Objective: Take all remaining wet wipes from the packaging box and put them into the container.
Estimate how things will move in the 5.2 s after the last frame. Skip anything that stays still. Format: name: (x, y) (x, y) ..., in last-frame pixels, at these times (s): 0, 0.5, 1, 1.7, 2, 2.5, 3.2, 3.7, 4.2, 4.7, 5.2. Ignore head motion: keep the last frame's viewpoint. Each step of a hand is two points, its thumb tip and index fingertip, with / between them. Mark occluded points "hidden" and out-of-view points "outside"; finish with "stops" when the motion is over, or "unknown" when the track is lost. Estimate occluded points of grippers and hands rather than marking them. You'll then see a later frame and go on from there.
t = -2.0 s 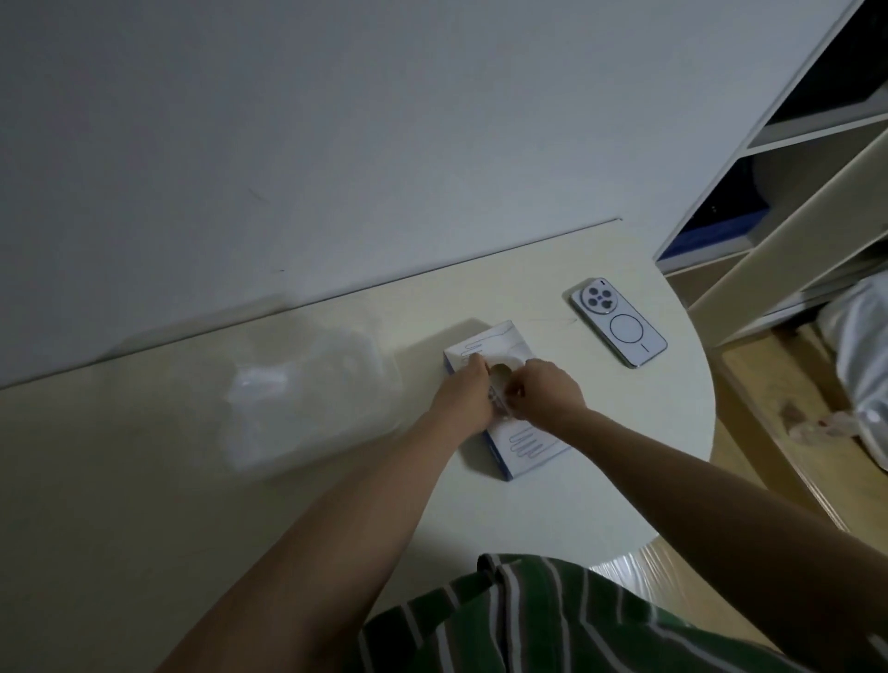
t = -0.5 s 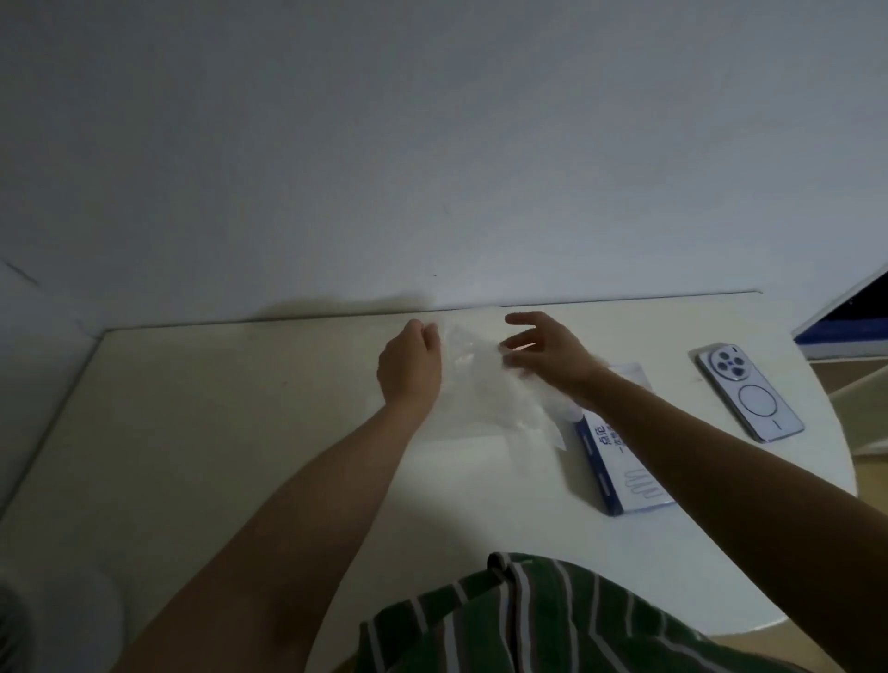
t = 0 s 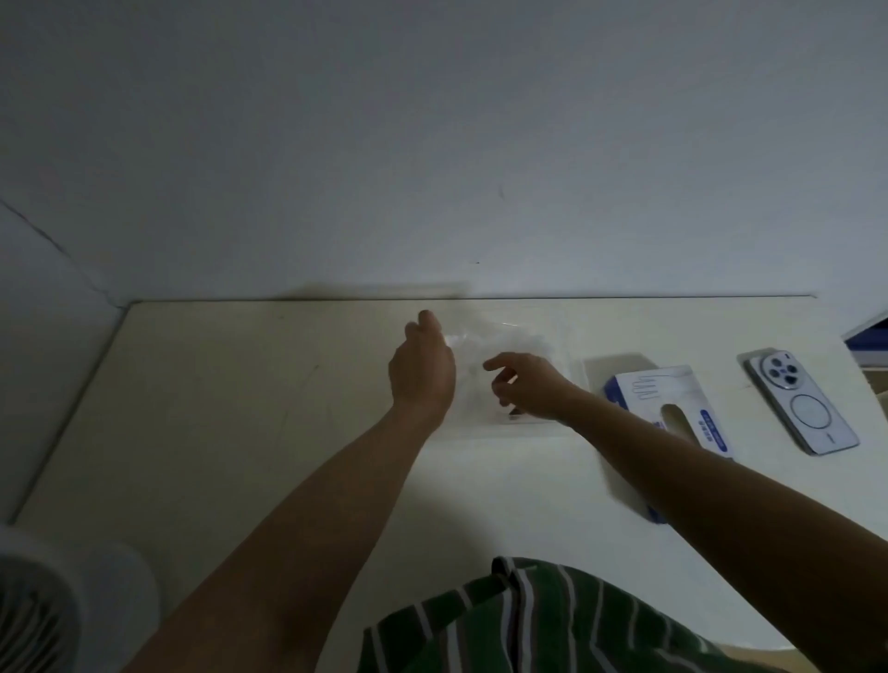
clear plastic glove: hidden hidden hidden hidden hidden (740, 378) (609, 354) (485, 365) (495, 370) (480, 385) (516, 389)
left hand: (429, 340)/(430, 328) (476, 416)/(458, 356) (475, 407)/(458, 348) (695, 408)/(688, 405) (668, 443)/(645, 412) (662, 434)/(642, 408) (558, 306)/(555, 314) (421, 326)/(418, 331) (471, 366)/(468, 354) (472, 427)/(452, 364) (480, 352)/(473, 334)
right hand: (497, 388)/(484, 367) (497, 422)/(496, 361) (503, 394)/(495, 362) (691, 431)/(677, 421) (684, 452)/(684, 451) (779, 371)/(738, 366) (608, 357)/(617, 336) (502, 344)/(496, 332) (487, 405)/(467, 376) (488, 420)/(504, 355) (531, 342)/(517, 335)

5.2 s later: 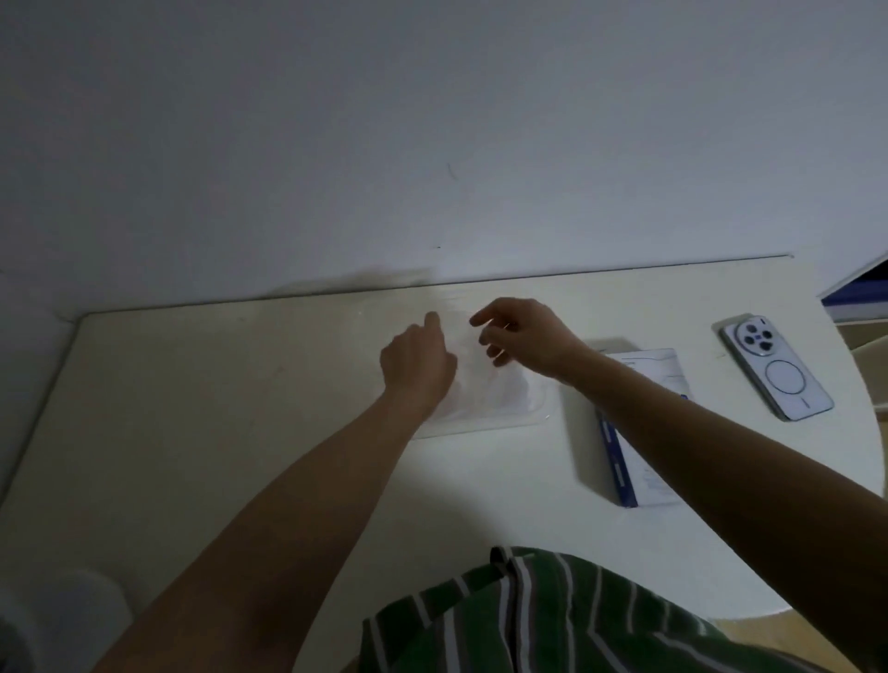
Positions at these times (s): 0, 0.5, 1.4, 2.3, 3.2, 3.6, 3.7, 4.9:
clear plastic glove: hidden hidden (684, 374) (480, 367) (450, 377) (449, 378) (449, 373) hidden
left hand: (441, 345)/(433, 326) (644, 404)/(642, 383) (628, 360)/(638, 379) (419, 319)/(414, 335) (439, 410)/(416, 352) unknown
right hand: (491, 331)/(477, 324) (657, 407)/(659, 418) (726, 351)/(675, 363) (526, 284)/(506, 279) (466, 411)/(466, 346) (464, 413)/(463, 349) (457, 400)/(461, 342) (663, 421)/(656, 430)

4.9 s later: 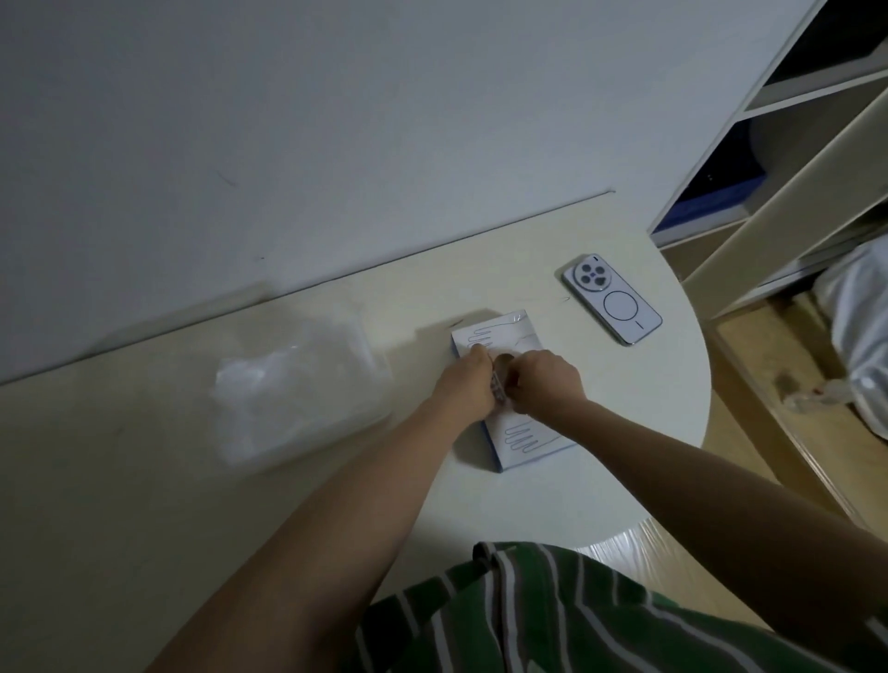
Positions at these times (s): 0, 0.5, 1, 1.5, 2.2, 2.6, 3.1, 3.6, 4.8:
clear plastic glove: hidden (514, 327) (448, 349) (306, 366) (304, 387) (308, 390) (305, 392) (336, 388) hidden
left hand: (494, 390)/(482, 365) (488, 365)/(484, 359) (429, 318)/(421, 333) (236, 323)/(251, 361) (219, 395)/(218, 360) (266, 407)/(266, 390) (274, 414)/(246, 380) (291, 348)/(291, 350) (503, 404)/(477, 357)
right hand: (518, 377)/(516, 387) (554, 294)/(524, 302) (447, 301)/(436, 322) (355, 308)/(343, 295) (311, 397)/(296, 364) (322, 415)/(304, 348) (326, 430)/(303, 349) (322, 323)/(309, 326) (527, 333)/(521, 344)

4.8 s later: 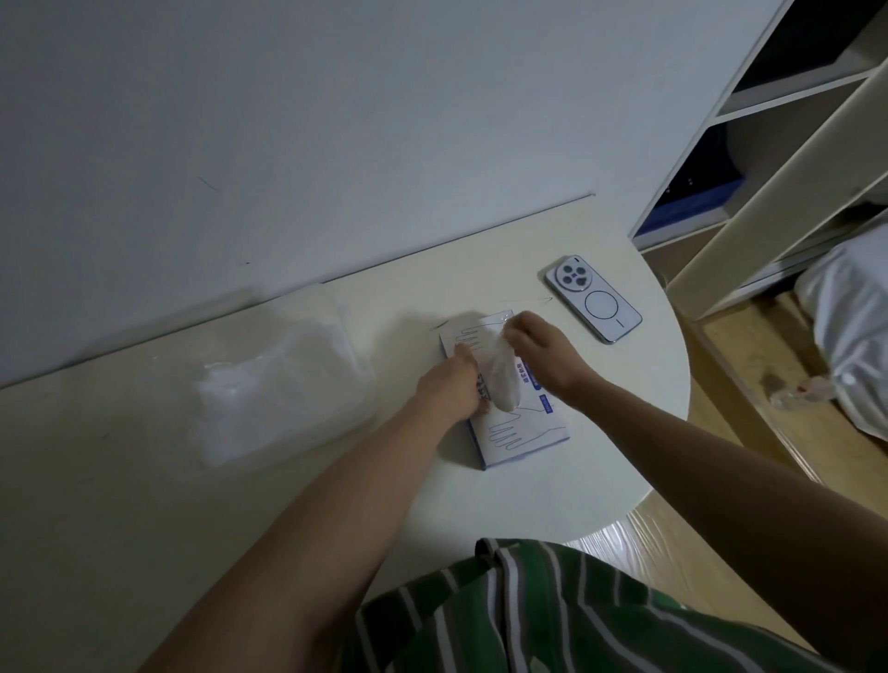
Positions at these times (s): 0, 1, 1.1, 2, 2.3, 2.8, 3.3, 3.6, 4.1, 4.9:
clear plastic glove: (497, 361) (346, 347) (323, 354) (291, 392) (292, 397) (295, 398) hidden hidden hidden hidden
clear plastic glove: hidden hidden hidden hidden hidden hidden hidden hidden (511, 330) (398, 338)
left hand: (486, 402)/(461, 357) (305, 323)/(304, 346) (265, 344)/(267, 365) (291, 415)/(268, 377) (288, 445)/(261, 379) (261, 399)/(248, 373) (460, 347)/(459, 331) (474, 383)/(474, 355) (484, 398)/(467, 351) (366, 311)/(363, 322)
right hand: (507, 331)/(503, 342) (391, 286)/(373, 309) (389, 272)/(373, 291) (307, 408)/(291, 360) (317, 419)/(308, 352) (288, 385)/(286, 355) (481, 350)/(475, 355) (502, 382)/(501, 380) (540, 299)/(521, 309) (385, 295)/(381, 307)

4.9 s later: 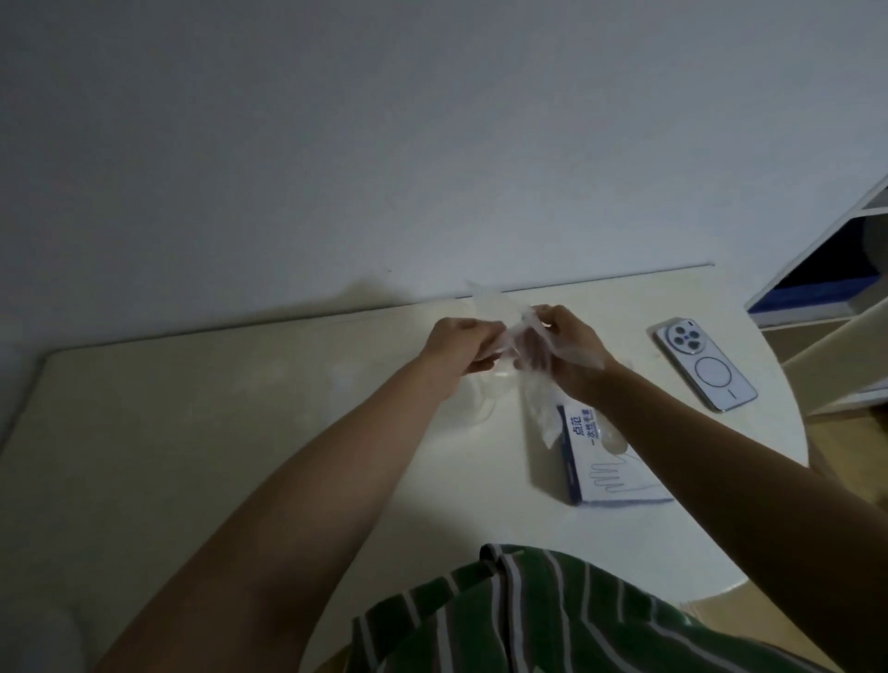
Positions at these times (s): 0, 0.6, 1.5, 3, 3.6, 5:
clear plastic glove: (527, 358) (403, 371) (408, 392) hidden hidden hidden
clear plastic glove: hidden hidden hidden hidden (625, 399) (405, 370)
left hand: (501, 328)/(499, 337) (337, 342)/(332, 352) (404, 428)/(379, 369) (591, 421)/(595, 394) (594, 447)/(586, 393) (340, 349)/(340, 361)
right hand: (526, 317)/(519, 327) (437, 282)/(420, 272) (425, 423)/(410, 357) (620, 432)/(621, 436) (658, 370)/(643, 378) (420, 337)/(407, 326)

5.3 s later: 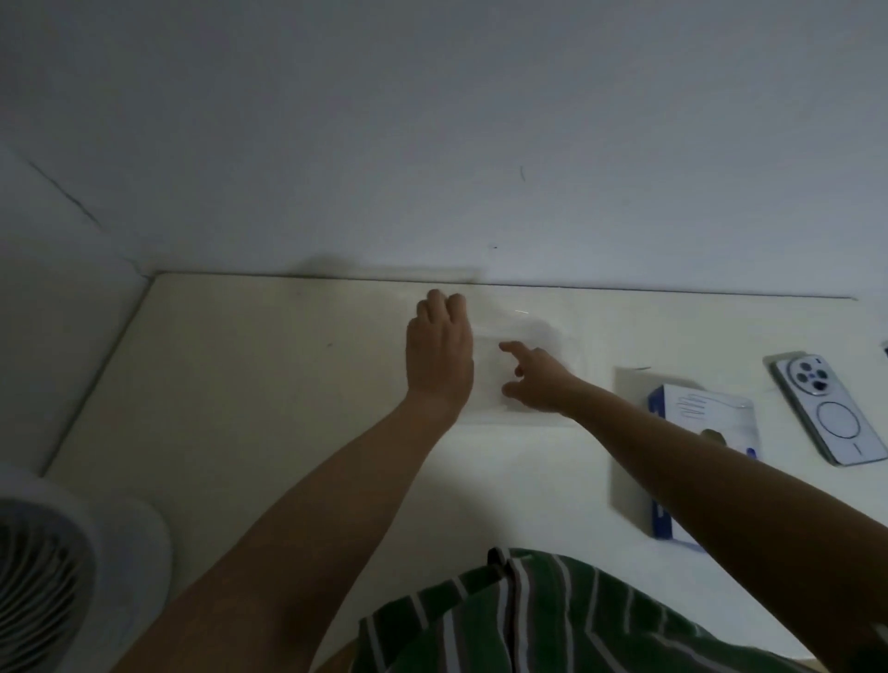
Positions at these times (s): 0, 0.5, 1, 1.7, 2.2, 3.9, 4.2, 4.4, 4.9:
clear plastic glove: hidden hidden hidden hidden hidden (762, 409) (720, 377) (628, 354) (504, 370)
left hand: (442, 343)/(454, 317) (481, 409)/(464, 344) (484, 399)/(467, 346) (717, 406)/(713, 398) (685, 467)/(690, 439) (738, 372)/(718, 368) (678, 323)/(678, 335) (574, 301)/(564, 319) (453, 315)/(444, 314)
right hand: (502, 388)/(500, 342) (518, 382)/(522, 334) (504, 384)/(513, 343) (720, 429)/(709, 435) (713, 464)/(715, 469) outside/(843, 340) (747, 329)/(737, 355) (697, 297)/(647, 319) (506, 362)/(499, 343)

